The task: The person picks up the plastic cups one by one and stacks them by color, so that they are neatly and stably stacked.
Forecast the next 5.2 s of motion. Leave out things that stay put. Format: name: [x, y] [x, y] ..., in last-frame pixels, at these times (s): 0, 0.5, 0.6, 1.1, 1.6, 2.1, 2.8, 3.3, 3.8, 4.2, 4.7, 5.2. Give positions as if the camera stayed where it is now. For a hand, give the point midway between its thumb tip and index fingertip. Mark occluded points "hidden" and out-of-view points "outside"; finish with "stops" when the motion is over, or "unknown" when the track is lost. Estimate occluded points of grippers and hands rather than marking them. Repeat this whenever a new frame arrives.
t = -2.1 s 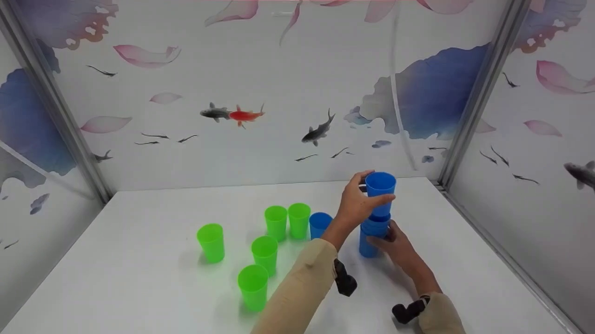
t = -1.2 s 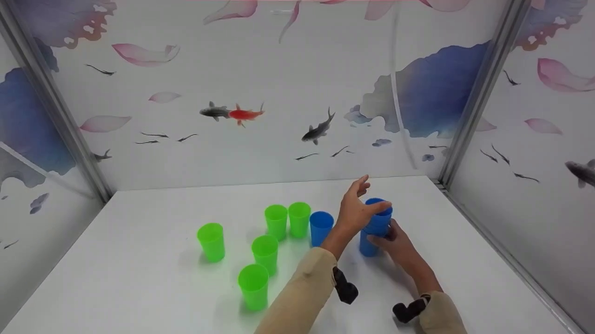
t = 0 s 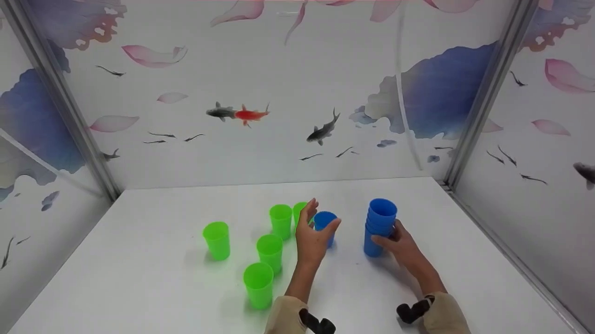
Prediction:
blue plastic cup: [325, 226] [325, 226] [325, 226] [325, 226] [327, 227] [329, 227] [340, 220] [343, 204] [358, 193] [378, 184] [385, 189] [391, 189]
left hand: [331, 208] [326, 215] [325, 216] [327, 222] [328, 223] [331, 224] [342, 214] [347, 199] [361, 186] [381, 178] [387, 181] [390, 181]

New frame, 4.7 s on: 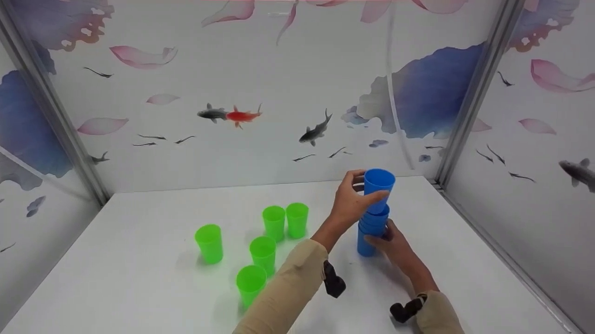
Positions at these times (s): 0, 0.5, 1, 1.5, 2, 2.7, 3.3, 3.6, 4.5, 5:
blue plastic cup: [377, 188] [383, 189] [376, 205] stops
left hand: [379, 180] [382, 181] [378, 182] [355, 175] [314, 188] [239, 215] [205, 214] [207, 220] [217, 232] [217, 232]

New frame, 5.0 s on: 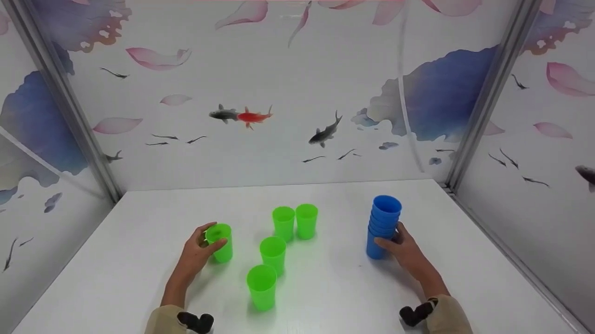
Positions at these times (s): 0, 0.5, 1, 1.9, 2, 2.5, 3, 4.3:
green plastic cup: [262, 287] [262, 287] [262, 287] [262, 287] [262, 287] [262, 287] [262, 287] [250, 253]
right hand: [387, 227] [401, 220] [420, 201] [331, 223] [322, 227] [288, 261] [274, 276] [253, 245]

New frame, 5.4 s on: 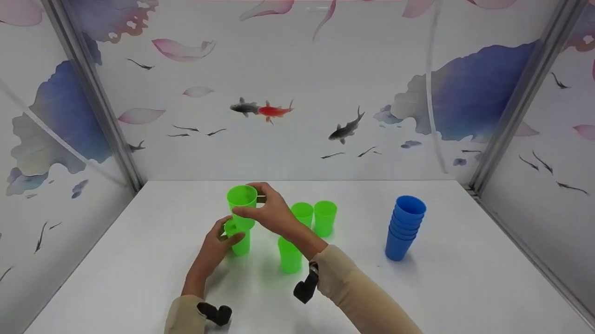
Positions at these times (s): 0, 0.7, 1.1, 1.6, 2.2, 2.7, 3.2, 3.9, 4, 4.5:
green plastic cup: [243, 205] [235, 211] [235, 215] [237, 226] stops
right hand: [246, 199] [238, 202] [238, 208] [245, 206] [271, 202] [288, 217] [295, 230] [295, 242] [295, 243] [290, 243]

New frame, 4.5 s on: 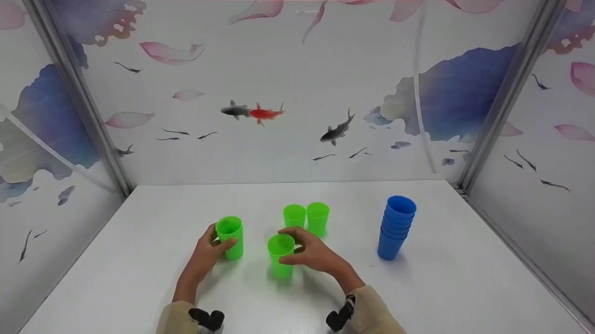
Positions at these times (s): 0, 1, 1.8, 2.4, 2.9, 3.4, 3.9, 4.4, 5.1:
green plastic cup: [281, 255] [252, 216] [224, 211] [225, 215] [228, 224] stops
right hand: [284, 246] [254, 210] [226, 202] [228, 205] [237, 209] [263, 201] [294, 200] [318, 195] [324, 207]

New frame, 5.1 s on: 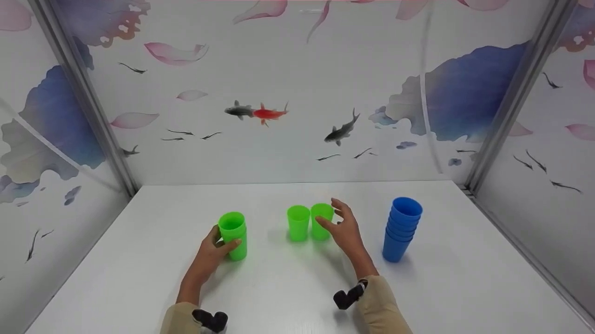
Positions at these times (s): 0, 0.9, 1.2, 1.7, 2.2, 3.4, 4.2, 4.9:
green plastic cup: [321, 221] [322, 221] [322, 221] [323, 216] [323, 207] [298, 202] [244, 198] [231, 205]
right hand: [328, 208] [327, 210] [327, 211] [328, 207] [327, 198] [302, 194] [248, 188] [236, 194]

